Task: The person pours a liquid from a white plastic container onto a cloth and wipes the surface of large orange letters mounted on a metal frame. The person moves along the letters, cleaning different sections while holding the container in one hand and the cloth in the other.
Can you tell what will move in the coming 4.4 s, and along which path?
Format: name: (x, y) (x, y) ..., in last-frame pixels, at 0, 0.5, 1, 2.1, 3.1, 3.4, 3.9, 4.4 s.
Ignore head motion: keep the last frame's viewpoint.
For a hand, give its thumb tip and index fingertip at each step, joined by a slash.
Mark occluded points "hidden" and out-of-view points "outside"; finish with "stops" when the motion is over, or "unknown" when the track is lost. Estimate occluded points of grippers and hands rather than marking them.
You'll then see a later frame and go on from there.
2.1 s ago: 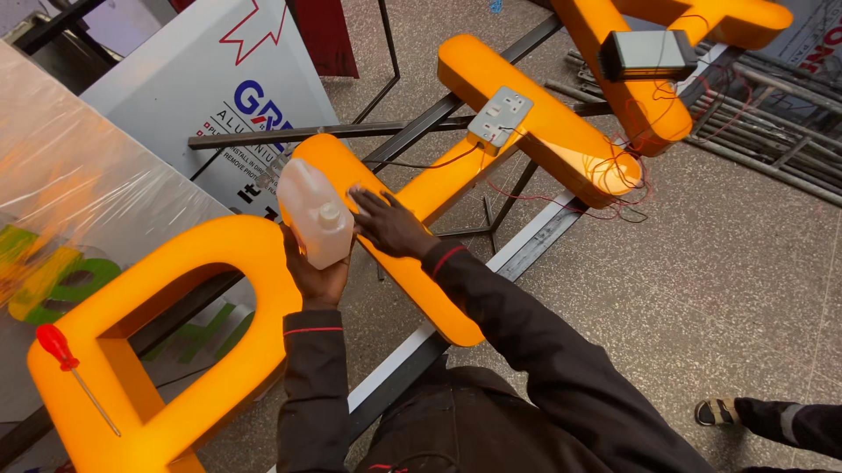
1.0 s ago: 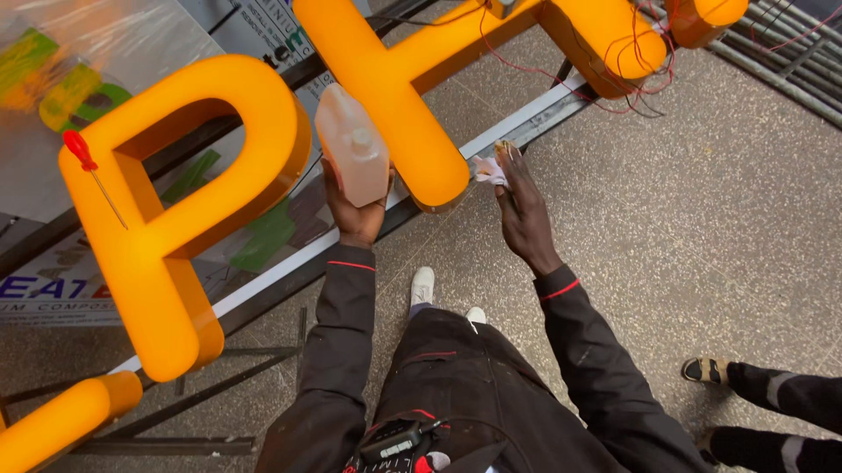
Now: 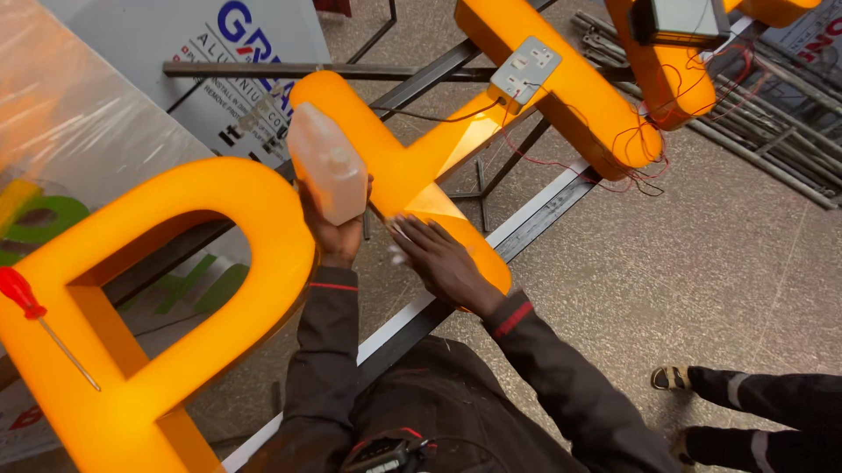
white plastic container with red label: (328, 164) (326, 175) (308, 177) (292, 165) (331, 111) (333, 111) (324, 115) (338, 112)
small stained white cloth: (399, 243) (395, 234) (386, 194) (422, 227) (387, 164) (418, 232) (385, 201) (382, 165)
left hand: (296, 185)/(330, 164) (290, 200)/(313, 176) (282, 208)/(303, 181) (264, 196)/(290, 175) (308, 141)/(290, 129) (312, 140)/(299, 134) (303, 144)/(297, 135) (313, 141)/(298, 127)
right hand: (402, 267)/(387, 239) (391, 255)/(385, 217) (380, 213)/(374, 176) (429, 238)/(422, 222) (390, 172)/(379, 168) (442, 256)/(416, 238) (381, 239)/(380, 209) (367, 184)/(360, 157)

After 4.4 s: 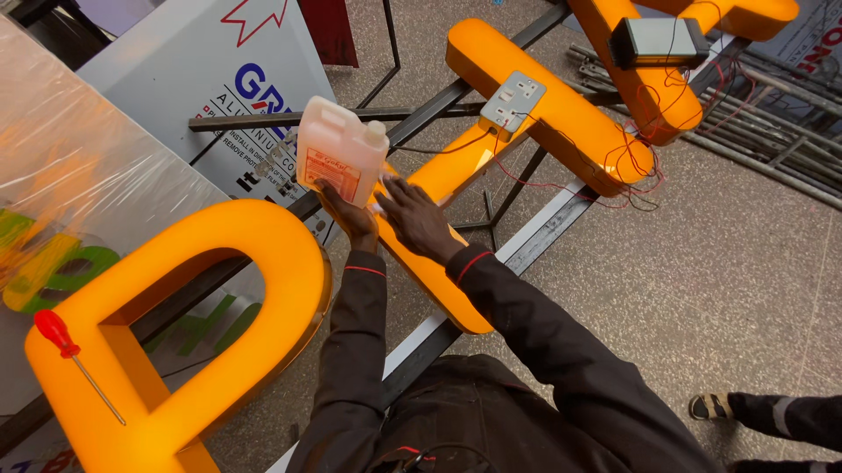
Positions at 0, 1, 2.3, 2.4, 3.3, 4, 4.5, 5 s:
white plastic container with red label: (339, 152) (371, 150) (354, 178) (347, 185) (339, 161) (340, 162) (318, 166) (374, 169)
small stained white cloth: (383, 197) (425, 270) (424, 234) (423, 206) (404, 227) (443, 187) (397, 263) (414, 228)
left hand: (318, 179)/(304, 168) (342, 165)/(338, 159) (333, 214)/(325, 194) (322, 216)/(319, 195) (318, 192)/(304, 192) (325, 184)/(305, 188) (291, 187)/(286, 181) (338, 191)/(340, 177)
right hand: (369, 216)/(362, 192) (435, 297)/(419, 278) (423, 264)/(408, 227) (404, 228)/(403, 187) (418, 251)/(387, 229) (426, 190)/(426, 160) (405, 288)/(384, 261) (426, 255)/(396, 239)

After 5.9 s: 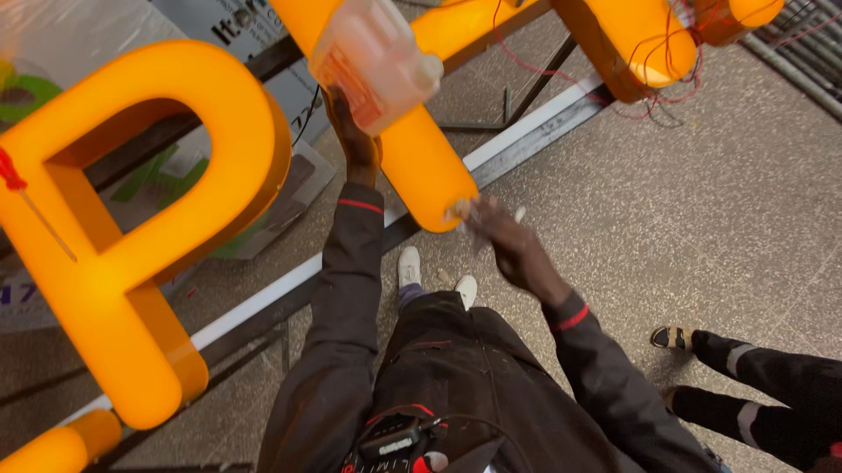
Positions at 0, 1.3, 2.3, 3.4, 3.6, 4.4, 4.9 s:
white plastic container with red label: (375, 63) (290, 99) (349, 78) outside outside outside outside
small stained white cloth: (467, 213) (366, 95) (514, 177) (452, 28) (439, 27) (431, 56) (386, 76)
left hand: (329, 85)/(330, 51) (254, 129)/(269, 105) (317, 118)/(345, 84) outside/(259, 8) (299, 5)/(262, 9) (262, 31)/(243, 37) (268, 32)/(244, 33)
right hand: (496, 236)/(469, 212) (363, 154)/(349, 102) (526, 205)/(502, 184) (461, 69)/(437, 33) (460, 72)/(434, 33) (457, 62)/(426, 38) (386, 145)/(367, 93)

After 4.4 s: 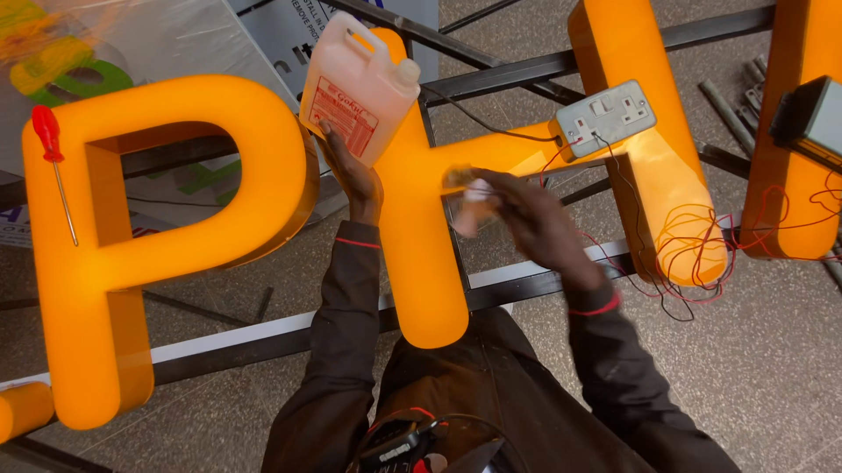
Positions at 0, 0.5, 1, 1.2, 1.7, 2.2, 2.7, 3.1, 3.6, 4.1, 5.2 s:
white plastic container with red label: (358, 91) (359, 86) (367, 86) (360, 87) (372, 97) (400, 108) (428, 116) (470, 133) (467, 108) (414, 135) (257, 163)
small stained white cloth: (470, 197) (428, 180) (403, 191) (458, 145) (529, 234) (575, 248) (576, 231) (505, 195) (506, 171) (471, 182) (329, 210)
grey double socket box with wires: (605, 120) (605, 120) (605, 120) (605, 120) (605, 120) (605, 120) (605, 120) (605, 120) (597, 123) (595, 129) (423, 258)
left hand: (323, 122)/(308, 108) (331, 117)/(312, 102) (324, 116)/(319, 94) (322, 113)/(314, 89) (340, 116)/(324, 102) (376, 123)/(337, 94) (377, 131)/(402, 105) (421, 143)/(465, 127) (423, 131)/(457, 113) (386, 170)/(407, 140) (207, 199)/(263, 167)
right hand: (493, 210)/(471, 181) (404, 239)/(404, 190) (392, 238)/(379, 197) (434, 175)/(438, 138) (566, 235)/(542, 209) (574, 277)/(559, 234) (556, 251)/(566, 211) (509, 249)/(505, 213) (611, 171)/(582, 106) (604, 166)/(575, 102) (419, 301)/(414, 231)

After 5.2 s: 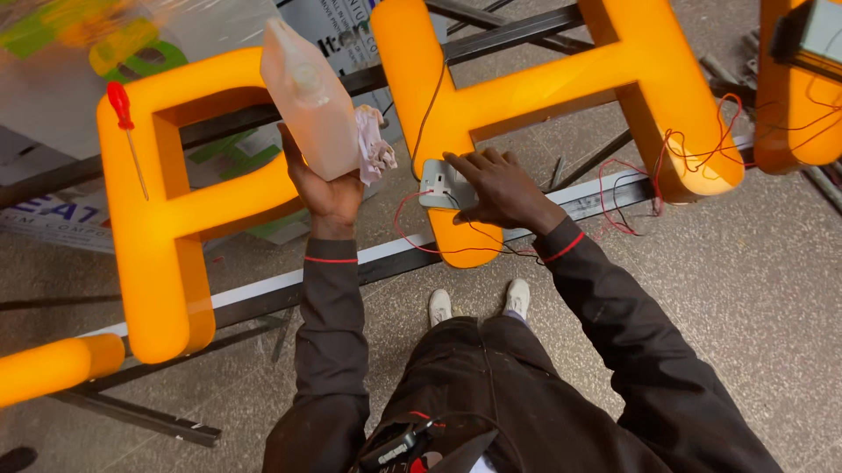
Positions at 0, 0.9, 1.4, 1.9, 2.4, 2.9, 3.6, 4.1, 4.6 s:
white plastic container with red label: (311, 101) (537, 87) (616, 57) (586, 45) (608, 8) outside (604, 40) (453, 70) (425, 58)
small stained white cloth: (372, 145) (627, 129) (730, 84) (678, 61) (617, 74) (589, 106) (564, 149) (514, 130) (611, 70)
left hand: (272, 130)/(314, 109) (490, 109)/(497, 90) (581, 75)/(570, 50) (557, 54)/(538, 34) (595, 12)/outside outside (619, 47)/outside (424, 52)/(426, 49) (381, 51)/(384, 31)
right hand: (456, 228)/(447, 163) (681, 123)/(656, 138) (758, 63)/(739, 75) (705, 16)/(694, 24) (634, 64)/(633, 44) (601, 92)/(597, 67) (572, 132)/(563, 108) (521, 129)/(509, 105) (562, 70)/(582, 41)

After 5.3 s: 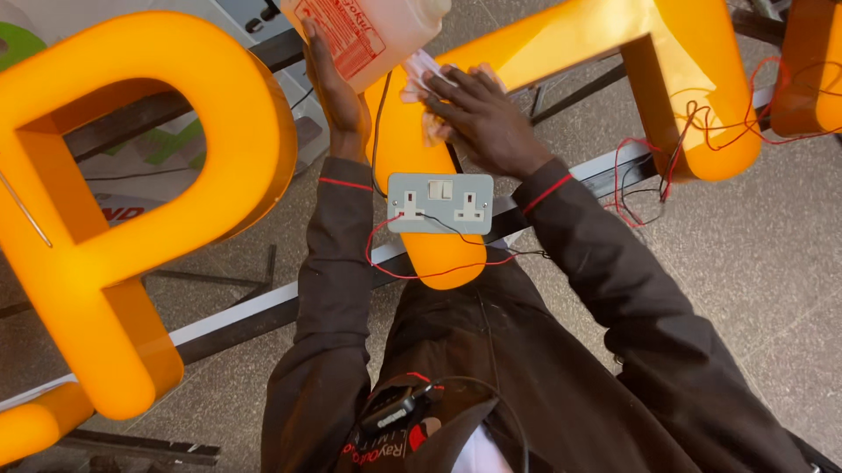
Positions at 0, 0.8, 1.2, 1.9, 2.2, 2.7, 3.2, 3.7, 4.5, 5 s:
white plastic container with red label: (366, 32) (346, 42) (324, 36) (286, 76) (281, 57) outside outside outside outside outside
small stained white cloth: (437, 89) (562, 35) (430, 30) (422, 15) outside (438, 67) outside outside outside outside
left hand: (301, 34)/outside (287, 48)/outside (274, 62)/(261, 24) (238, 120)/(226, 93) (236, 107)/(229, 72) (313, 17)/outside outside outside outside outside
right hand: (450, 127)/(434, 94) (555, 33)/(542, 35) (452, 62)/(427, 53) (445, 38)/(393, 28) (432, 29)/(383, 14) (443, 119)/(425, 66) (607, 15)/outside (646, 60)/(634, 2) (638, 59)/outside outside

